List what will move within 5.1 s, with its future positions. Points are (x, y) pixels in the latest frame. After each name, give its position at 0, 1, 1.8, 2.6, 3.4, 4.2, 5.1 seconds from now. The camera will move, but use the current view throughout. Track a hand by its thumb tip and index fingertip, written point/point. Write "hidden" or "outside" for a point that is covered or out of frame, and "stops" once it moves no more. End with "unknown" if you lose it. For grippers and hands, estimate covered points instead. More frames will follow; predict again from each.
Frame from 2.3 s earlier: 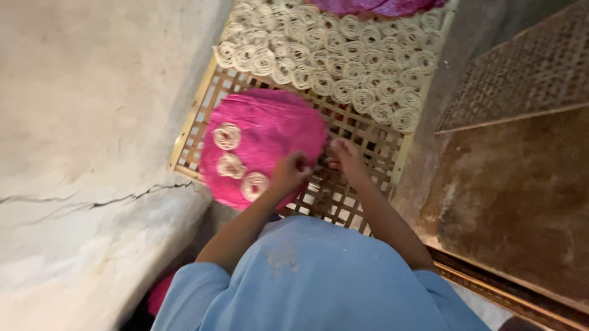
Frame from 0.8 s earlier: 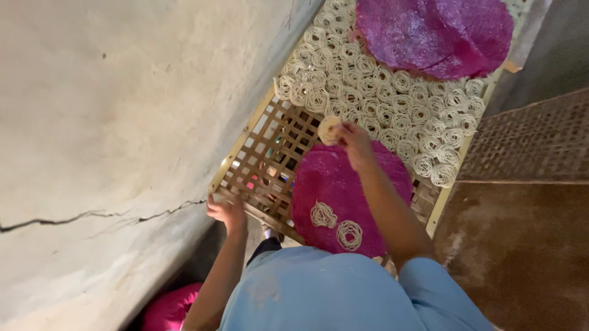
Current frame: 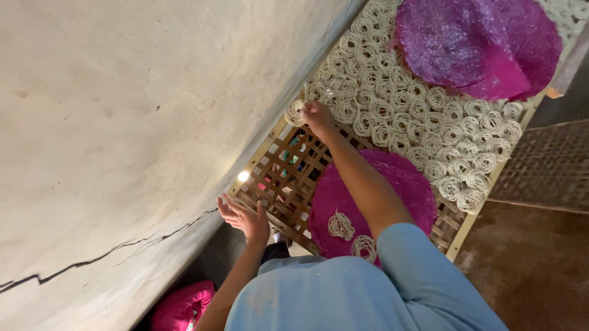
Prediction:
pale noodle coil: (341, 225) (353, 230) (323, 212) (337, 223) (288, 201) (302, 163) (320, 164)
pale noodle coil: (364, 248) (364, 248) (364, 248) (414, 211) (318, 122) stops
left hand: (261, 201)/(221, 193) (333, 216)/(340, 205) (302, 199)/(302, 194) (328, 211)/(328, 208) (286, 192)/(287, 188) (291, 157)/(296, 145) (312, 174)/(316, 146)
right hand: (299, 105)/(301, 106) (366, 235)/(369, 227) (367, 238)/(367, 234) (414, 200)/(408, 201) (323, 117)/(329, 104) (320, 156)/(314, 155) (326, 152)/(318, 154)

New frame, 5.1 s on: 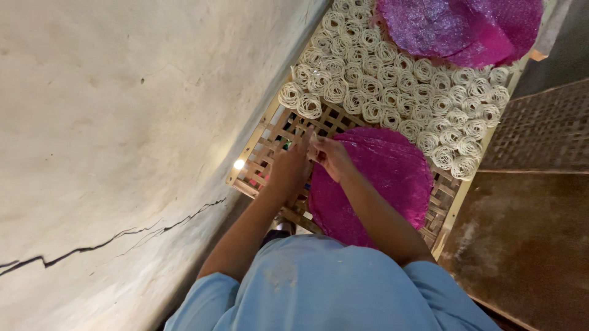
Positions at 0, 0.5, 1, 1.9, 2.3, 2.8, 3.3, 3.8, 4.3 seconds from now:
round pink plastic sheet: (371, 188) (371, 188) (371, 188) (375, 189) (517, 191) (524, 61) (434, 60) stops
pale noodle coil: (313, 144) (327, 110) stops
pale noodle coil: hidden hidden hidden (337, 153) (337, 153) (337, 153) (339, 158) (336, 153) (343, 105)
pale noodle coil: hidden hidden hidden (323, 196) (323, 196) (323, 196) (324, 201) (330, 205) (293, 204)
left hand: (307, 159)/(308, 130) (293, 174)/(296, 153) (298, 184)/(297, 167) (316, 192)/(320, 175) (309, 188)/(311, 171) (309, 192)/(309, 176) (315, 198)/(312, 187) (321, 207)/(320, 198) (290, 200)/(291, 189)
right hand: (319, 137)/(312, 139) (329, 104)/(333, 107) (336, 110)/(348, 99) (378, 184)/(377, 181) outside outside (339, 161)/(337, 149) (334, 152)/(336, 150) (345, 95)/(349, 94)

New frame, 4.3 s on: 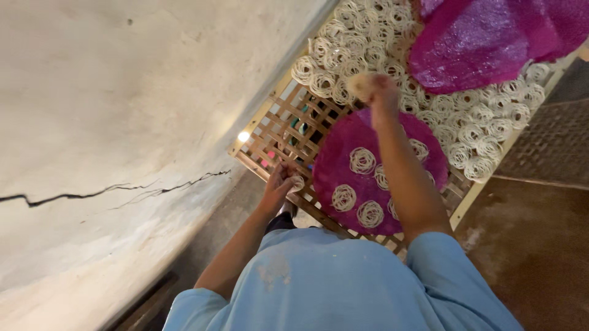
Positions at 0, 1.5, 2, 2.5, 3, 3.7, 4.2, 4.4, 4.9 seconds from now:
pale noodle coil: (360, 86) (292, 88) stops
pale noodle coil: (294, 183) (274, 109) stops
pale noodle coil: (388, 137) (388, 137) (388, 137) (393, 130) (391, 131) (364, 103) (261, 126) stops
pale noodle coil: (362, 161) (362, 161) (362, 161) (360, 159) (362, 165) (259, 173) (246, 178) (249, 176) (258, 144)
left hand: (294, 180)/(295, 169) (279, 166)/(279, 146) (301, 170)/(307, 154) (352, 152)/(352, 140) (354, 156)/(354, 143) (262, 171)/(262, 168) (251, 174)/(252, 173) (253, 173)/(253, 172) (267, 165)/(265, 153)
right hand: (364, 78)/(369, 76) (284, 105)/(284, 96) (343, 116)/(350, 106) (379, 131)/(383, 128) (379, 124)/(390, 118) (371, 91)/(375, 77) (273, 121)/(270, 105) (278, 119)/(271, 102) (272, 139)/(271, 143)

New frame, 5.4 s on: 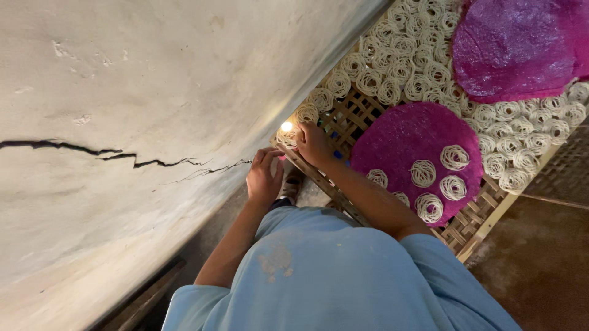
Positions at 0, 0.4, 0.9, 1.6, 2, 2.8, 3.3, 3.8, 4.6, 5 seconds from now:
pale noodle coil: (455, 157) (455, 157) (447, 153) (460, 151) (509, 141) (355, 96) stops
pale noodle coil: (376, 179) (376, 179) (376, 179) (377, 182) (385, 199) (327, 171) (340, 126) (334, 107) stops
pale noodle coil: (453, 188) (453, 188) (453, 188) (453, 188) (453, 188) (453, 188) (453, 188) (453, 188) (440, 182) (436, 188)
left hand: (281, 162)/(283, 155) (292, 161)/(293, 150) (356, 174)/(366, 165) (357, 174)/(359, 166) (366, 196)/(369, 189) (322, 171)/(321, 157) (340, 148)/(340, 125) (309, 157)/(312, 143) (392, 172)/(407, 162) (394, 170)/(402, 160)
right hand: (296, 133)/(298, 127) (300, 137)/(308, 119) (430, 160)/(441, 154) (463, 139)/(459, 139) (514, 120)/(525, 120) (351, 94)/(357, 80) (343, 124)/(338, 124) (333, 107)/(338, 97) (434, 187)/(432, 172) (427, 181)/(431, 177)

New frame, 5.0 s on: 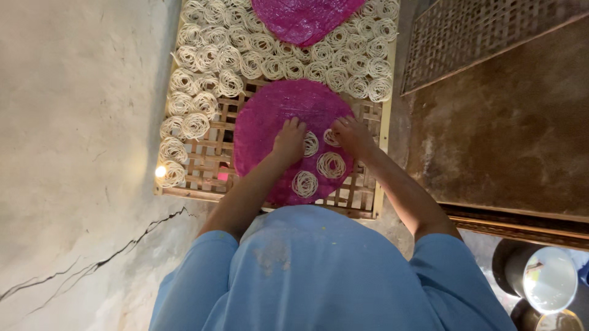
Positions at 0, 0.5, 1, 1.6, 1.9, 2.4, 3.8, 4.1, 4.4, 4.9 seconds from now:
round pink plastic sheet: (294, 142) (294, 142) (284, 154) (296, 160) (296, 161) (282, 167) (301, 129) stops
pale noodle coil: (332, 137) (345, 141) (341, 112) (197, 152) stops
pale noodle coil: (308, 143) (309, 153) (304, 174) (297, 165) (294, 162) (290, 156) (207, 168) (197, 171) stops
pale noodle coil: (305, 184) (305, 184) (305, 184) (305, 184) (305, 184) (305, 184) (305, 184) (305, 184) (305, 184) (294, 173)
left hand: (303, 140)/(304, 128) (302, 150)/(302, 142) (317, 180)/(319, 168) (315, 181)/(317, 170) (307, 170)/(311, 160) (292, 159)/(294, 148) (214, 201)/(206, 187) (196, 208)/(189, 199) (203, 193)/(198, 183) (278, 170)/(286, 149)
right hand: (334, 132)/(335, 126) (348, 136)/(345, 130) (347, 111)/(349, 108) (221, 157)/(207, 153) (243, 137)/(225, 133) (309, 136)/(312, 122) (218, 149)/(215, 150) (214, 165)/(209, 153) (224, 157)/(218, 145) (305, 169)/(299, 156)

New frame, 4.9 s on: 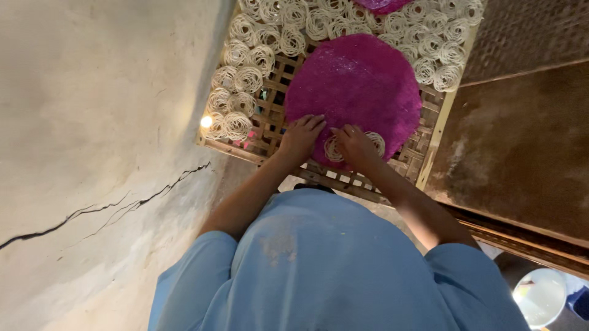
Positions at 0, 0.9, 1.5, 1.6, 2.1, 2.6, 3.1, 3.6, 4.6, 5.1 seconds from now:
pale noodle coil: (335, 148) (334, 159) (255, 145) (257, 149) (234, 146) stops
pale noodle coil: (373, 144) (373, 144) (373, 144) (373, 144) (373, 144) (373, 144) (366, 145) (366, 141) (312, 46) (314, 44)
left hand: (310, 142)/(324, 121) (308, 125)/(317, 110) (245, 143)/(261, 131) (251, 148)/(260, 135) (235, 143)/(232, 135) (229, 145)/(229, 141) (316, 158)/(325, 147) (322, 165)/(330, 153) (317, 181)/(320, 172) (305, 167)/(309, 157)
right hand: (338, 146)/(335, 132) (348, 150)/(346, 150) (284, 139)/(279, 132) (275, 140)/(272, 136) (250, 139)/(251, 133) (254, 143)/(257, 130) (350, 152)/(359, 143) (355, 149)/(360, 146) (314, 40)/(313, 24) (330, 57)/(340, 36)

